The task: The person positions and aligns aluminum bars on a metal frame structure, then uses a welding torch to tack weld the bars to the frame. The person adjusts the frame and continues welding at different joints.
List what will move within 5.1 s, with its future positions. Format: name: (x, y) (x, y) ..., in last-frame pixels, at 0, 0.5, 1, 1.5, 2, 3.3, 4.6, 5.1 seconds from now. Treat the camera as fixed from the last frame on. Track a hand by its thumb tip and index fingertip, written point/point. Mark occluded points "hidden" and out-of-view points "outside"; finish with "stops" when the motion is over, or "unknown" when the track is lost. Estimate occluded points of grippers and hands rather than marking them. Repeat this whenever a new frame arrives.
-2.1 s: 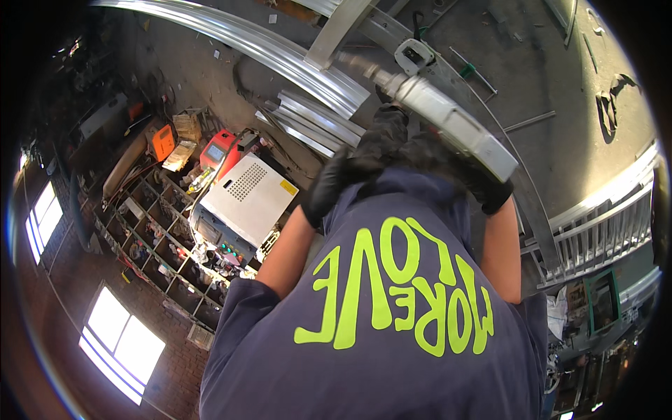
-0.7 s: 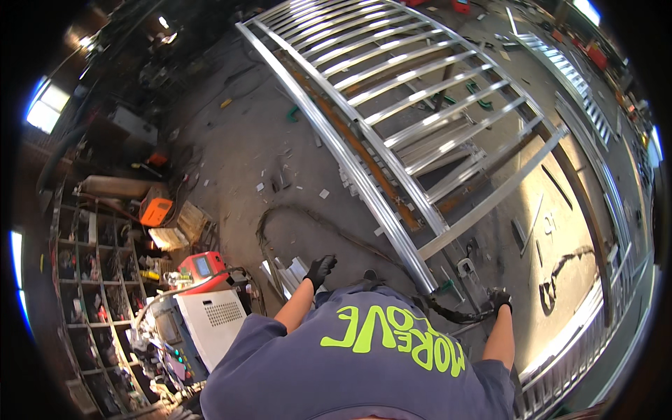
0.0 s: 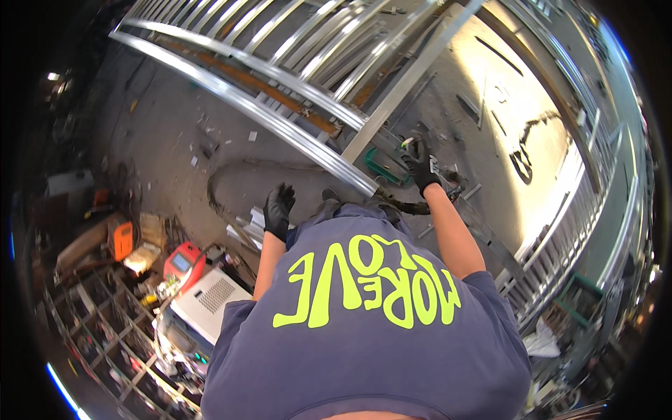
tape measure: (411, 147) (311, 114) (313, 117) (326, 128) stops
left hand: (277, 187)/(285, 182) (281, 232)/(286, 226) (255, 231)/(261, 225) (262, 180)/(262, 174) (277, 108)/(284, 107) (292, 117)/(263, 128) stops
right hand: (399, 153)/(408, 134) (323, 137)/(311, 125) (317, 135)/(307, 117) (383, 132)/(389, 118) (402, 135)/(411, 122) (412, 141)/(414, 148) stops

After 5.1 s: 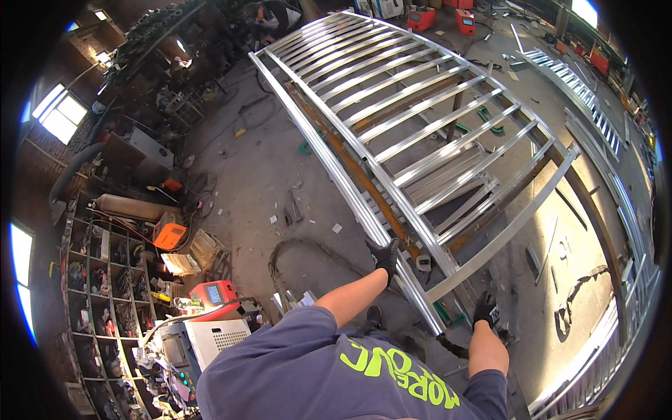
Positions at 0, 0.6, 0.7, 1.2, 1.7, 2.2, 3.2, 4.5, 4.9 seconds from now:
aluminum railing frame: (391, 97) (391, 97) (391, 97) (391, 97) (391, 97) (414, 94) (478, 96) outside (524, 86)
left hand: (396, 237)/(362, 235) (396, 237)/(361, 235) (395, 237)/(359, 235) (396, 238)/(361, 235) (393, 268)/(404, 272) (404, 286)/(409, 293) (426, 292)/(447, 289) unknown
right hand: (485, 291)/(483, 299) (485, 291)/(482, 299) (485, 290)/(481, 299) (485, 291)/(482, 300) (518, 259)/(504, 258) (521, 200)/(512, 202) (596, 147)/(589, 148) (560, 165)/(575, 126) (541, 195)/(543, 172)

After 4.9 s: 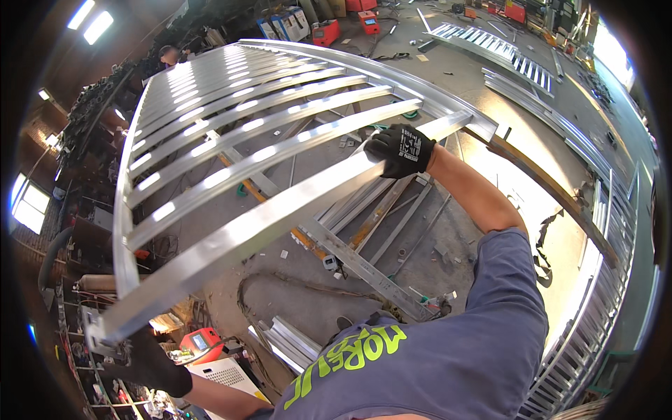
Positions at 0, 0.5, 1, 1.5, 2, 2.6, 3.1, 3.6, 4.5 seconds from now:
handheld welding torch with cable: (441, 304) (441, 304) (441, 304) (441, 311) (440, 317) (467, 253) (466, 304) (420, 312) (420, 404)
aluminum railing frame: (252, 110) (287, 115) (281, 127) (309, 162) (285, 155) (266, 155) (253, 135) (238, 145) (285, 189)
left hand: (112, 357)/(104, 325) (241, 337)/(228, 323) (258, 329)/(266, 316) (282, 321)/(296, 309) (298, 316)/(308, 308) (316, 305)/(325, 304) (320, 305)/(330, 304) (331, 326)/(345, 332) (321, 321)/(339, 331)
right hand: (382, 168)/(368, 148) (426, 167)/(415, 156) (427, 173)/(418, 165) (441, 216)/(451, 195) (430, 290)/(430, 299) (464, 283)/(472, 271) (436, 322)/(446, 307) (401, 331)/(428, 314) (387, 399)/(399, 391)

